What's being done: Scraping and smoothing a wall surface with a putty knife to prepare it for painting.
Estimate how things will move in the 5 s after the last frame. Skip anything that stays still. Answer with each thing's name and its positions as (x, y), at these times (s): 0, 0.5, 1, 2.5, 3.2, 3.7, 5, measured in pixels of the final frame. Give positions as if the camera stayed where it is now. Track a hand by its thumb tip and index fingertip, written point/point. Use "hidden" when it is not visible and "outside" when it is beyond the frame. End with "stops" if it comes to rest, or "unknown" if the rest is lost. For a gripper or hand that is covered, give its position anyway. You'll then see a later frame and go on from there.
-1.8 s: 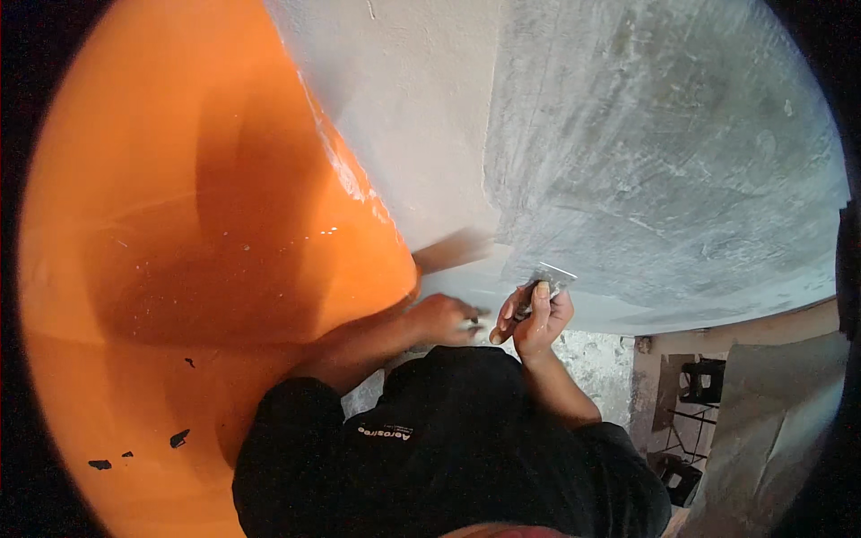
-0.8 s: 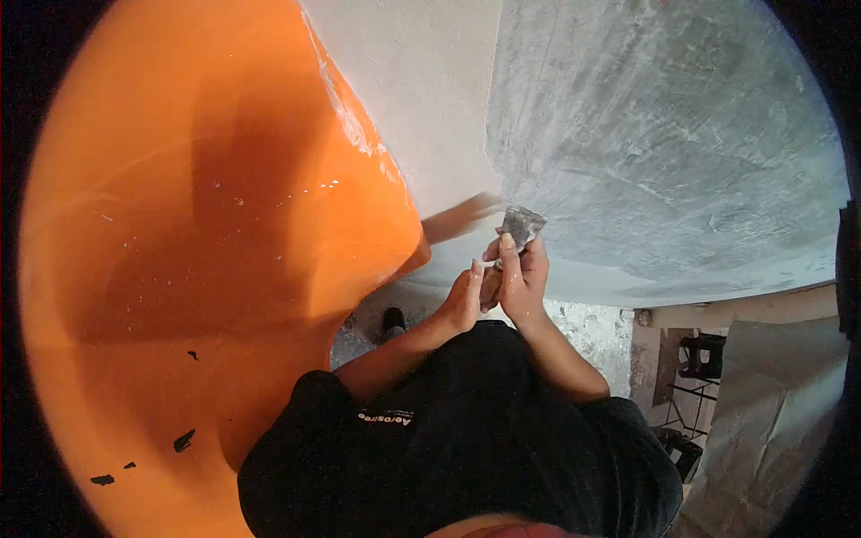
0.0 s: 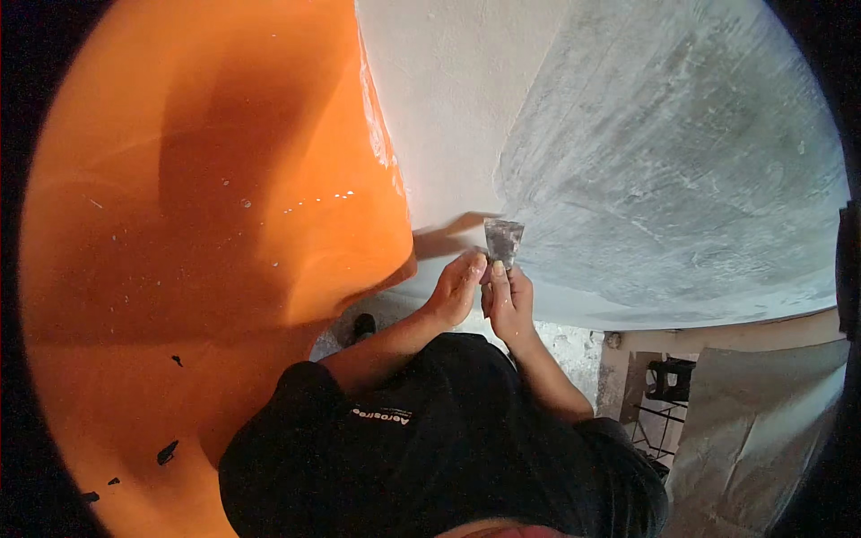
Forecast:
metal putty knife: (502, 253) (513, 261) (522, 242) (521, 223) (511, 216) (509, 203) (522, 218)
left hand: (481, 259)/(489, 270) (510, 250)/(514, 258) (558, 250)/(541, 269) (571, 305)/(561, 282) (555, 293)/(538, 271) (545, 291)/(529, 266) (581, 294)/(560, 272)
right hand: (498, 267)/(487, 278) (509, 284)/(492, 307) (524, 278)/(518, 261) (517, 308)/(511, 303) (500, 294)/(497, 290) (477, 281)/(477, 276) (506, 300)/(514, 277)

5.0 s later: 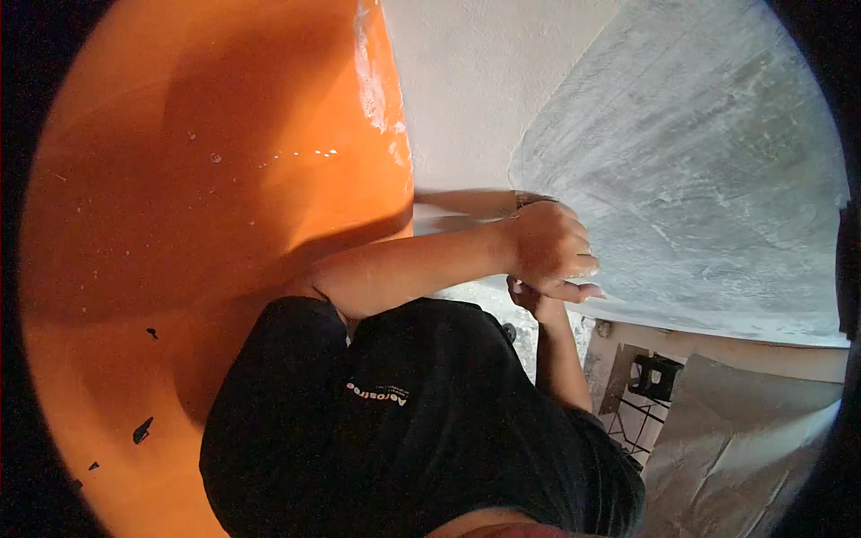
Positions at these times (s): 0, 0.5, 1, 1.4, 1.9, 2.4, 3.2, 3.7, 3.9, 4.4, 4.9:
metal putty knife: (531, 200) (527, 178) (534, 199) (531, 181) (536, 204) (524, 196) (536, 257) (577, 288) (601, 283) (535, 266) (501, 243)
left hand: (587, 291)/(567, 266) (560, 292)/(559, 259) (571, 301)/(562, 272) (561, 297)/(556, 265) (585, 291)/(570, 269) (567, 290)/(551, 266) (562, 343)/(547, 339) (572, 302)/(561, 288) (600, 301)/(602, 293) (531, 270)/(549, 269) (481, 228)/(492, 247)
right hand: (505, 283)/(516, 260) (495, 272)/(512, 237) (503, 293)/(512, 266) (488, 276)/(498, 250) (518, 291)/(533, 263) (489, 281)/(497, 253) (491, 291)/(490, 275) (575, 306)/(555, 303) (584, 308)/(606, 296) (526, 312)/(556, 267) (504, 258)/(497, 259)

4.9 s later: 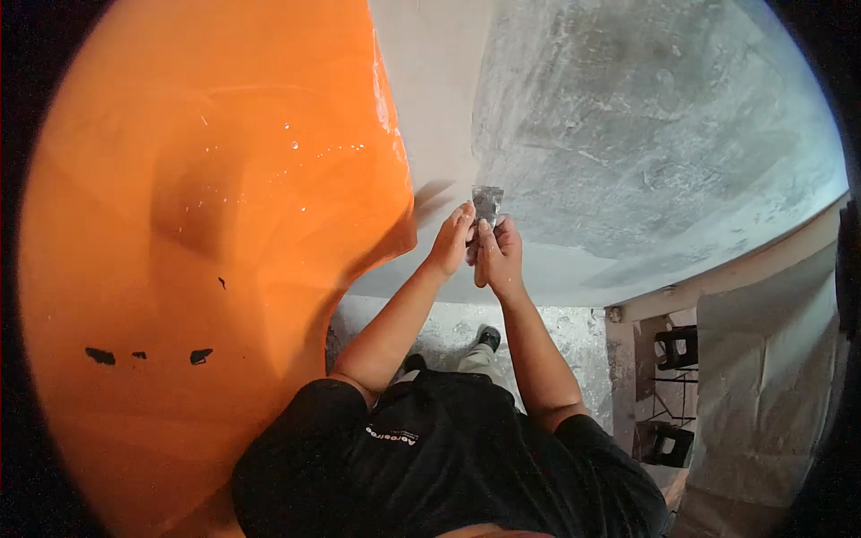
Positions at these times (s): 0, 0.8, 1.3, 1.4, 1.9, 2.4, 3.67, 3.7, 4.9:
metal putty knife: (486, 213) (501, 210) (472, 235) (470, 225) (473, 223) (475, 213) stops
left hand: (468, 206)/(481, 222) (490, 207)/(504, 228) (457, 227)/(471, 239) (456, 224)/(470, 239) (462, 209)/(479, 232) (462, 201)/(483, 216) (458, 207)/(474, 223) stops
right hand: (491, 220)/(487, 224) (503, 213)/(499, 236) (479, 218)/(467, 247) (474, 215)/(461, 240) (470, 214)/(459, 236) (470, 209)/(461, 226) (469, 210)/(459, 226) (469, 210)/(459, 226) (474, 204)/(465, 228)

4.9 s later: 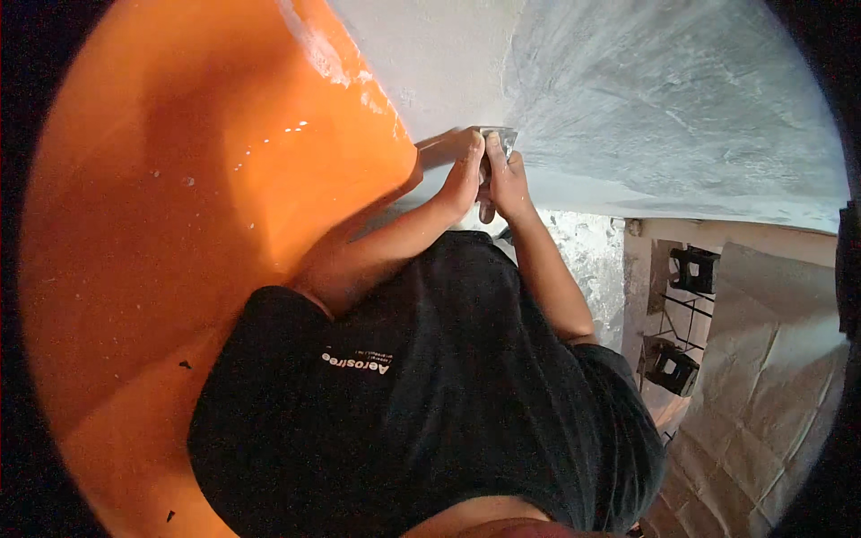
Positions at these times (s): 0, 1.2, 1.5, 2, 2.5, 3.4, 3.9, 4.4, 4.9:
metal putty knife: (494, 148) (496, 147) (494, 148) (491, 141) (521, 176) (505, 145) (503, 142) (498, 142) (508, 120)
left hand: (465, 136)/(491, 160) (474, 138)/(497, 148) (476, 140)/(490, 141) (467, 134)/(488, 139) (450, 196)/(450, 193) (484, 140)/(519, 156) (482, 138)/(508, 154) (481, 143)/(503, 154) (483, 120)/(513, 134)
right hand: (490, 137)/(478, 168) (489, 137)/(476, 158) (489, 133)/(474, 158) (482, 129)/(465, 155) (520, 170)/(515, 190) (505, 140)/(493, 147) (501, 139)/(490, 141) (495, 139)/(484, 142) (506, 119)/(490, 129)

